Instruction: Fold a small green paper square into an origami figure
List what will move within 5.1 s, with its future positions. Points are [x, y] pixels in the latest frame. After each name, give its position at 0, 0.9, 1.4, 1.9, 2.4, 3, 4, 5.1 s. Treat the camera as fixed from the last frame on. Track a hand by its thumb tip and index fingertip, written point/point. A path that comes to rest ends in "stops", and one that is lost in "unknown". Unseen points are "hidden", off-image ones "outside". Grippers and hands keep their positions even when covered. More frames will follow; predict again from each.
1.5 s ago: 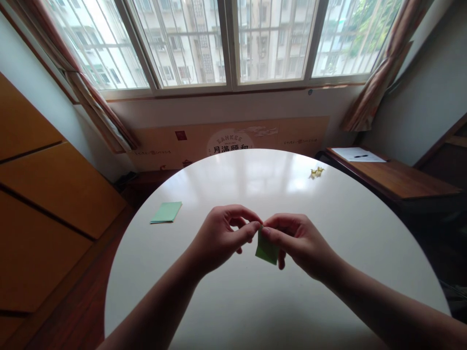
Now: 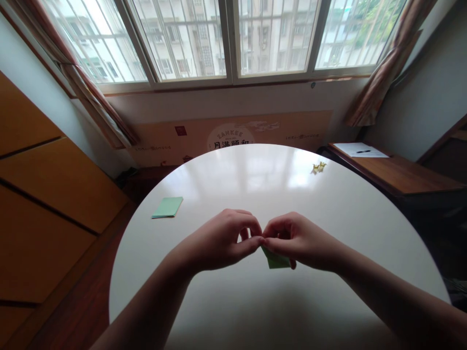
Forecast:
small folded green paper: [277, 255] [278, 248] [279, 252] [274, 248] [275, 244] [274, 246] [277, 257] [271, 225]
left hand: [260, 243]/[259, 249] [259, 233]/[264, 230] [265, 235]/[265, 235] [260, 228]/[262, 232] [262, 224]/[264, 226] [260, 226]/[263, 230] [255, 237]/[259, 243] [278, 231]/[275, 243]
right hand: [260, 247]/[265, 256] [264, 238]/[266, 245] [264, 240]/[267, 249] [261, 238]/[264, 244] [261, 227]/[262, 239] [260, 234]/[263, 243] [260, 245]/[267, 256] [267, 215]/[265, 219]

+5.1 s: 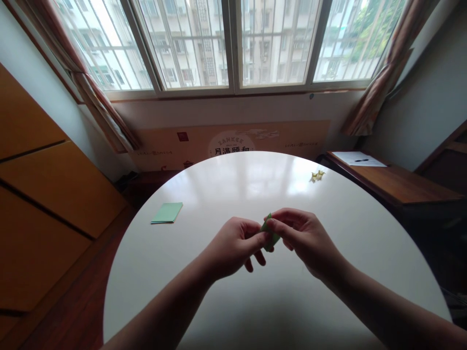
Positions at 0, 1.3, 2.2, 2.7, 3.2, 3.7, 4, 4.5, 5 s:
small folded green paper: [270, 232] [265, 227] [266, 227] [274, 220] [267, 215] [264, 221] [264, 228] stops
left hand: [277, 238]/[274, 250] [268, 235]/[265, 247] [260, 233]/[262, 241] [257, 233]/[255, 236] [269, 222]/[266, 231] [271, 227]/[267, 227] [267, 228]/[266, 232] [269, 226]/[265, 231] [266, 224]/[264, 230]
right hand: [266, 223]/[265, 226] [261, 226]/[262, 232] [263, 222]/[263, 227] [274, 212]/[274, 216] [268, 220]/[267, 206] [267, 221]/[268, 225] [268, 228]/[268, 228] [271, 232]/[270, 232] [271, 232]/[274, 232]

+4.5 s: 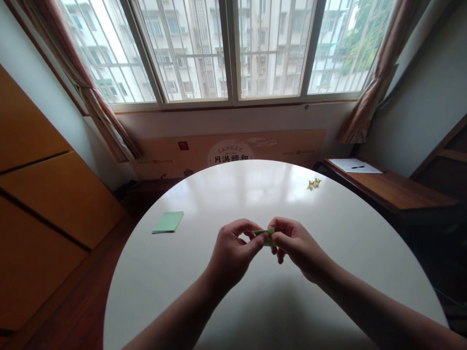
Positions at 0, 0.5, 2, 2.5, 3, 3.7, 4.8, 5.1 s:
small folded green paper: [266, 236] [266, 236] [261, 232] [262, 232] [259, 244] [267, 239] [263, 233] [265, 238]
left hand: [268, 235]/[265, 240] [266, 233]/[264, 239] [259, 236]/[253, 245] [266, 235]/[264, 240] [257, 242]/[258, 245] [251, 235]/[247, 242] [255, 236]/[259, 240] [261, 239]/[263, 238]
right hand: [270, 241]/[270, 240] [271, 241]/[274, 241] [269, 246]/[264, 246] [263, 231]/[265, 236] [261, 245]/[263, 251] [265, 236]/[272, 243] [267, 236]/[267, 234] [264, 240]/[265, 242]

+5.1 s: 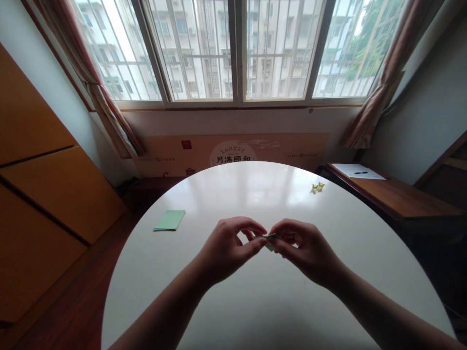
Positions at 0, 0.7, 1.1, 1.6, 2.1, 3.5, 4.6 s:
small folded green paper: [269, 240] [270, 249] [273, 242] [270, 234] [263, 238] [270, 259] [273, 264]
left hand: [265, 241]/[267, 240] [255, 249]/[254, 254] [251, 239]/[248, 243] [271, 229]/[272, 241] [259, 233]/[260, 244] [268, 233]/[265, 239] [266, 240]/[265, 241]
right hand: [268, 243]/[269, 244] [270, 248]/[273, 249] [274, 240]/[277, 242] [273, 237]/[266, 242] [267, 236]/[266, 238] [266, 249]/[270, 253] [267, 251]/[271, 254]

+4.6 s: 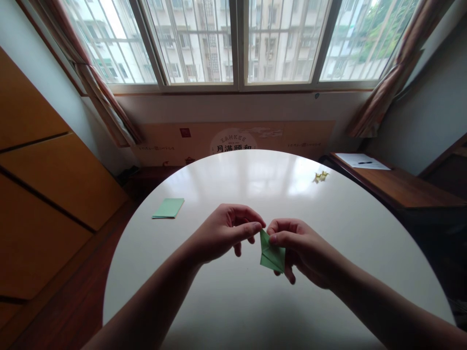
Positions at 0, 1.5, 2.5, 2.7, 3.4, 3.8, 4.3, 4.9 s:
small folded green paper: [272, 253] [267, 239] [270, 220] [274, 214] [262, 213] [266, 224] [268, 236] [268, 235]
left hand: [266, 228]/[264, 230] [261, 221]/[260, 227] [245, 200]/[241, 219] [271, 222]/[268, 237] [261, 214]/[268, 221] [267, 223]/[270, 233] [271, 235]/[269, 248] [272, 229]/[269, 244]
right hand: [266, 240]/[271, 243] [258, 238]/[259, 241] [264, 220]/[269, 225] [270, 216]/[274, 219] [273, 221]/[273, 196] [270, 221]/[273, 220] [269, 236]/[270, 231] [270, 239]/[265, 232]

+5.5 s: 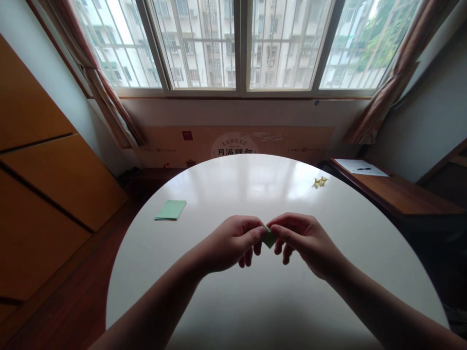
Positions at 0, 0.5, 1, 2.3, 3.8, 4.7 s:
small folded green paper: [269, 236] [267, 233] [264, 238] [266, 240] [266, 224] [264, 226]
left hand: [270, 231]/[263, 247] [267, 224]/[267, 238] [266, 228]/[265, 230] [264, 237]/[263, 244] [268, 226]/[271, 229] [267, 227]/[267, 235]
right hand: [271, 229]/[266, 232] [268, 231]/[266, 230] [264, 236]/[265, 236] [266, 230]/[263, 236] [270, 227]/[268, 228] [269, 228]/[268, 233]

